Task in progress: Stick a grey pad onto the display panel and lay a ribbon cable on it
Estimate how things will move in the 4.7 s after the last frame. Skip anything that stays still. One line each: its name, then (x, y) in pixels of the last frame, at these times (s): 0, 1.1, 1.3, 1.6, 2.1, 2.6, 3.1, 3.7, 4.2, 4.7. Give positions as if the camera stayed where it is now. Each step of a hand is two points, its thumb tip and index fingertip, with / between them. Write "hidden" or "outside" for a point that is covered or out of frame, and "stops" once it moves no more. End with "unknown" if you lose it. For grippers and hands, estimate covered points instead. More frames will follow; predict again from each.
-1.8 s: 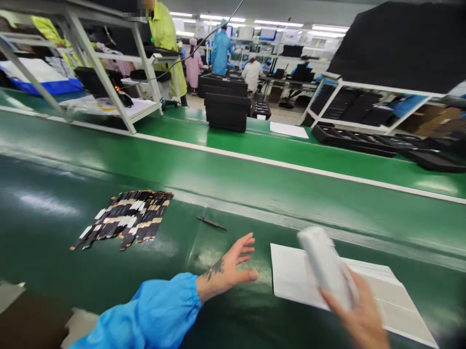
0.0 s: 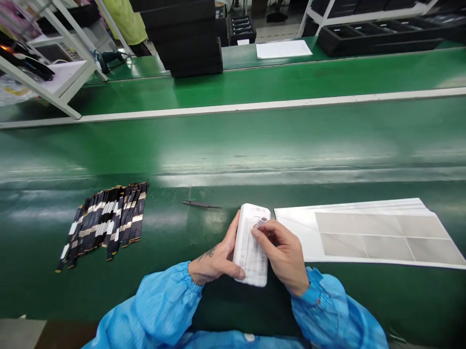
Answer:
white power bank: (252, 245) (256, 247) (255, 247) (253, 250) (251, 255) (252, 256) (254, 257) (251, 265) (255, 276) (245, 275)
left hand: (247, 280)/(241, 212) (258, 285)/(242, 214) (260, 278)/(244, 213) (257, 259)/(250, 223) (256, 248)/(251, 240) (256, 253)/(254, 241) (255, 255)/(252, 245) (253, 269)/(249, 262) (253, 285)/(257, 255) (248, 272)/(241, 264)
right hand: (253, 230)/(255, 235) (256, 234)/(257, 236) (255, 234)/(255, 235) (254, 236)/(254, 238) (255, 241)/(252, 242) (255, 236)/(261, 233) (252, 237)/(258, 215) (256, 266)/(255, 241) unknown

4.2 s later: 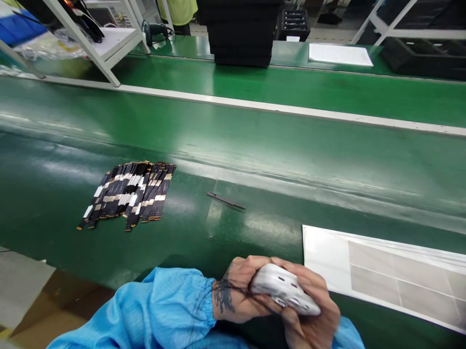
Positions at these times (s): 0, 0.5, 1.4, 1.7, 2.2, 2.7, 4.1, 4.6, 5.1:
white power bank: (282, 294) (272, 290) (261, 288) (263, 281) (262, 283) (263, 280) (261, 260) (263, 267) (262, 266)
left hand: (285, 305)/(282, 269) (278, 288)/(263, 274) (271, 257)/(256, 262) (270, 246)/(263, 254) (271, 256)/(260, 253) (274, 254)/(262, 251) (261, 265)/(275, 239) (248, 236)/(273, 249) (249, 235)/(269, 243)

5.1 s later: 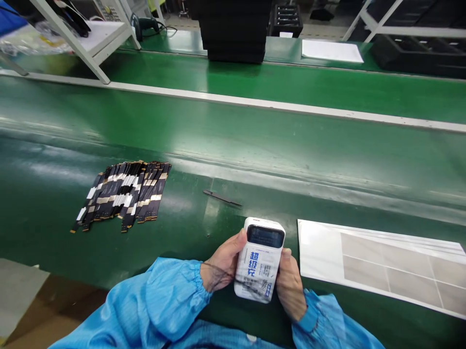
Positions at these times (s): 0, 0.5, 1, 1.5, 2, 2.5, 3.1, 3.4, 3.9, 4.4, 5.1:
left hand: (246, 231)/(266, 237) (247, 230)/(265, 237) (245, 229)/(269, 238) stops

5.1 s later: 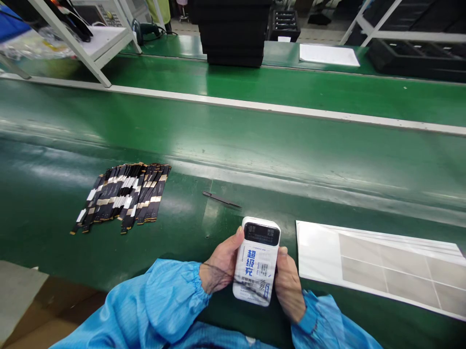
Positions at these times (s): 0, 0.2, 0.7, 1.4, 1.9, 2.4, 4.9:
left hand: (244, 228)/(271, 241) (244, 227)/(271, 240) (243, 226)/(272, 241) (243, 226)/(271, 240) (243, 228)/(269, 241) (243, 227)/(270, 242) (243, 232)/(278, 249)
right hand: (274, 245)/(252, 251) (274, 244)/(252, 251) (274, 245)/(253, 252) (274, 244)/(252, 251) (274, 245)/(253, 254) (273, 245)/(252, 252) (281, 245)/(258, 268)

